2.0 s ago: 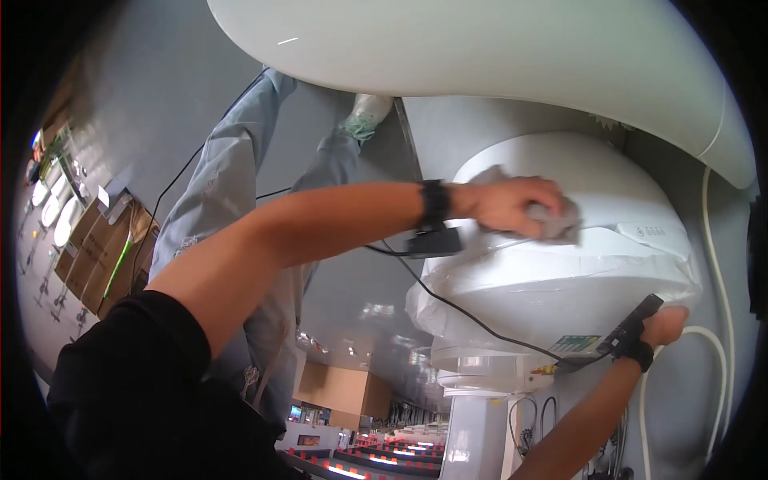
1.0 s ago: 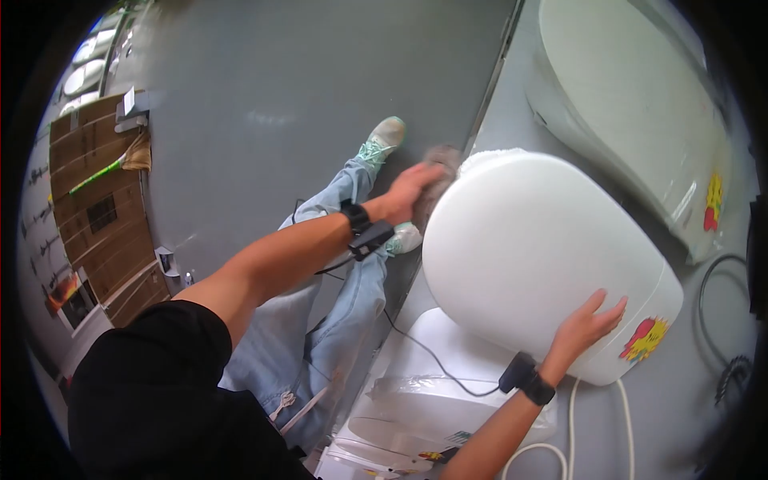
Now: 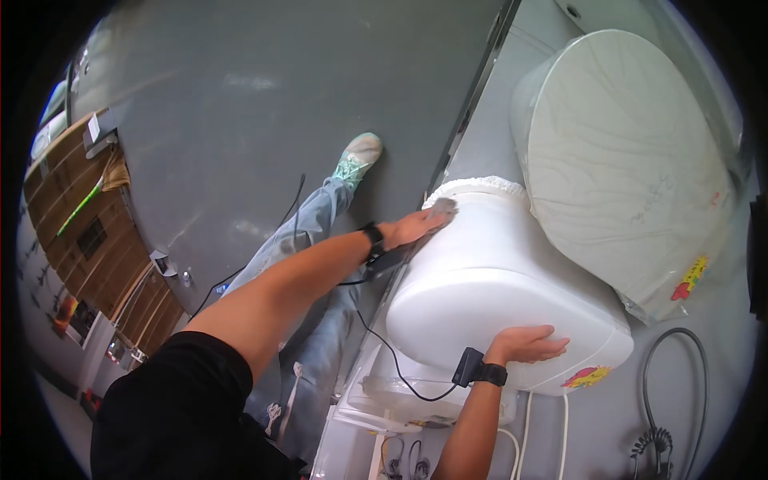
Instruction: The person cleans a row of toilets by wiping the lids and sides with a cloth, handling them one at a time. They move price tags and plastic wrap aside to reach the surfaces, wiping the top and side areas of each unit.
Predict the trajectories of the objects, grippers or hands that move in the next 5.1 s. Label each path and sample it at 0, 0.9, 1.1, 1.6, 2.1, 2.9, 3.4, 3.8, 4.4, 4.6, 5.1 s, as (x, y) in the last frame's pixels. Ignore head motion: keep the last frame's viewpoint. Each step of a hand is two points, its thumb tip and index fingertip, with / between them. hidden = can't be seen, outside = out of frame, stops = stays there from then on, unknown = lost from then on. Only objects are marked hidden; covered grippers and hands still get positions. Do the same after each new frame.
grey-brown cleaning cloth: (443, 210) (503, 183) (555, 252) (524, 235) (585, 291) (606, 303) (624, 319) (635, 327) (600, 291) (590, 283) (572, 280)
left hand: (448, 218)/(449, 217) (550, 243)/(556, 228) (547, 252)/(559, 243) (519, 248)/(519, 229) (579, 318)/(583, 289) (599, 323)/(603, 293) (625, 339)/(619, 311) (643, 332)/(629, 322) (594, 290)/(593, 284) (592, 289)/(581, 278) (572, 285)/(564, 273)
right hand: (552, 329)/(567, 340) (548, 329)/(567, 339) (548, 328)/(568, 339) (546, 326)/(570, 340) (552, 329)/(574, 345) (571, 361)/(567, 381) stops

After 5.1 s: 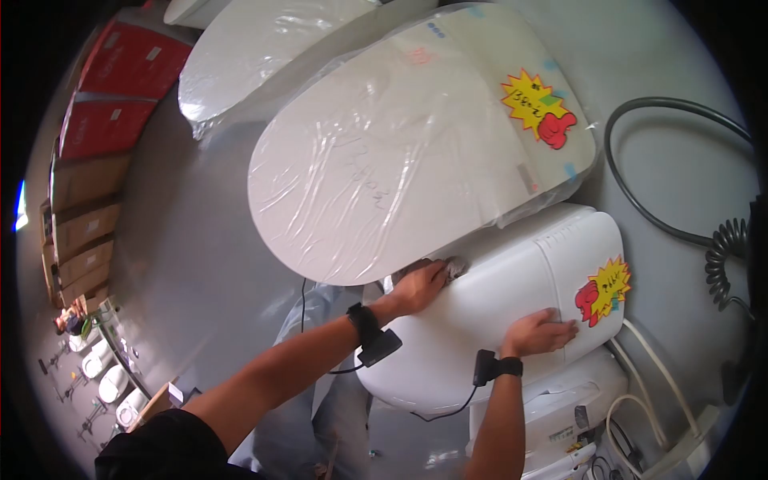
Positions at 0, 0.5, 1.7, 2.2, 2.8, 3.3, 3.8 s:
grey-brown cleaning cloth: (449, 268) (314, 248) (434, 69) (411, 89) (394, 82) (389, 57) (397, 89)
left hand: (443, 273)/(442, 269) (314, 256)/(312, 229) (437, 76)/(475, 70) (390, 109)/(423, 87) (390, 99)/(417, 76) (390, 56)/(406, 35) (383, 92)/(415, 64)
right hand: (553, 310)/(574, 320) (538, 301)/(555, 298) (409, 198)/(460, 187) stops

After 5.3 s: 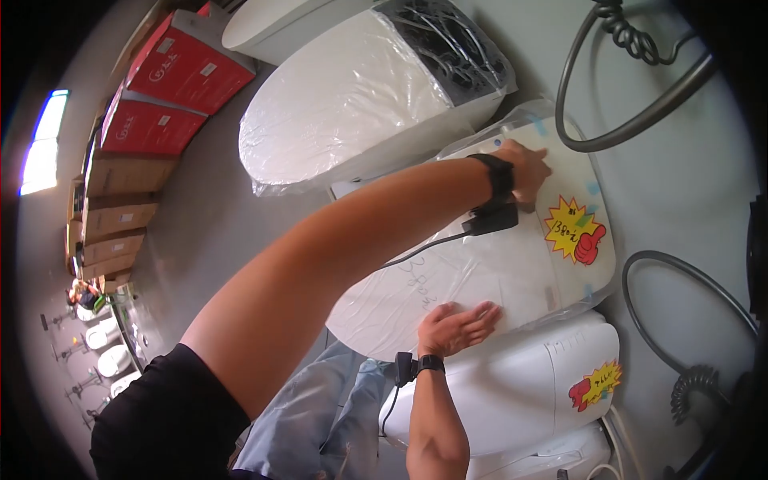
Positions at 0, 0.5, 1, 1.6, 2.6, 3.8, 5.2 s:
grey-brown cleaning cloth: (526, 202) (476, 239) (394, 255) (273, 98) (298, 141) (353, 59) (413, 3)
left hand: (519, 199)/(546, 173) (465, 241)/(486, 205) (378, 259)/(399, 215) (280, 113)/(275, 97) (273, 172)/(298, 159) (322, 84)/(338, 69) (397, 17)/(422, 3)
right hand: (453, 305)/(493, 300) (452, 305)/(491, 302) (453, 302)/(487, 301) (456, 304)/(488, 301) (461, 307)/(488, 300) (395, 149)/(416, 121) (393, 96)/(426, 75)

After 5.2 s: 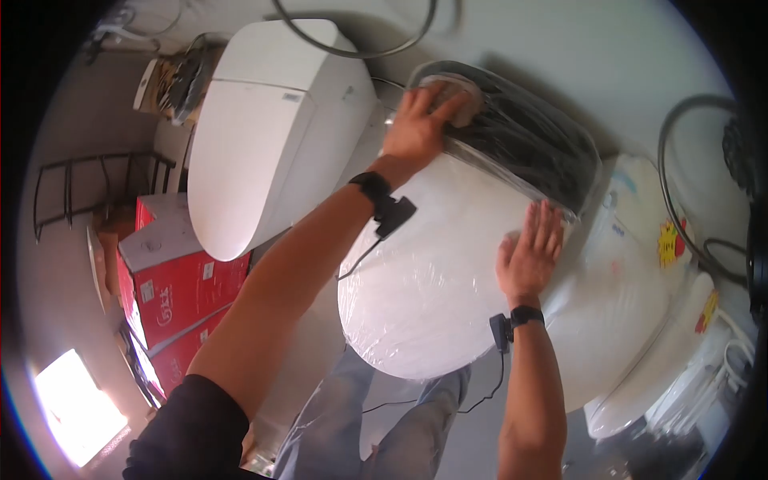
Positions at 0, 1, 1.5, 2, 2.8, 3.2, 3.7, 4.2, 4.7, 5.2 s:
grey-brown cleaning cloth: (451, 100) (588, 161) (589, 150) (463, 209) (416, 231) (392, 242) (432, 326) (423, 260) (401, 297) (397, 171)
left hand: (441, 128)/(470, 98) (551, 163)/(592, 166) (559, 136)/(593, 137) (438, 219)/(452, 183) (432, 95)/(450, 70) (358, 266)/(381, 252) (396, 331)/(421, 321) (428, 269)/(436, 241) (396, 313)/(412, 297) (395, 188)/(385, 161)

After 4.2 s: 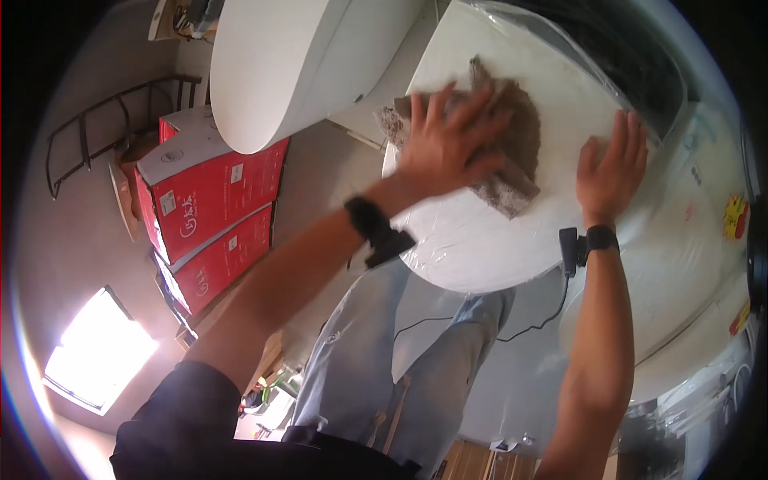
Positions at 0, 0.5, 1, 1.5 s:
grey-brown cleaning cloth: (486, 142) (452, 190) (458, 35) (382, 175)
left hand: (491, 155)/(504, 120) (444, 208)/(466, 191) (454, 53)/(442, 22) (379, 194)/(361, 186)
right hand: (597, 136)/(620, 108) (594, 138)/(617, 105) (591, 135)/(615, 102) (580, 136)/(603, 105)

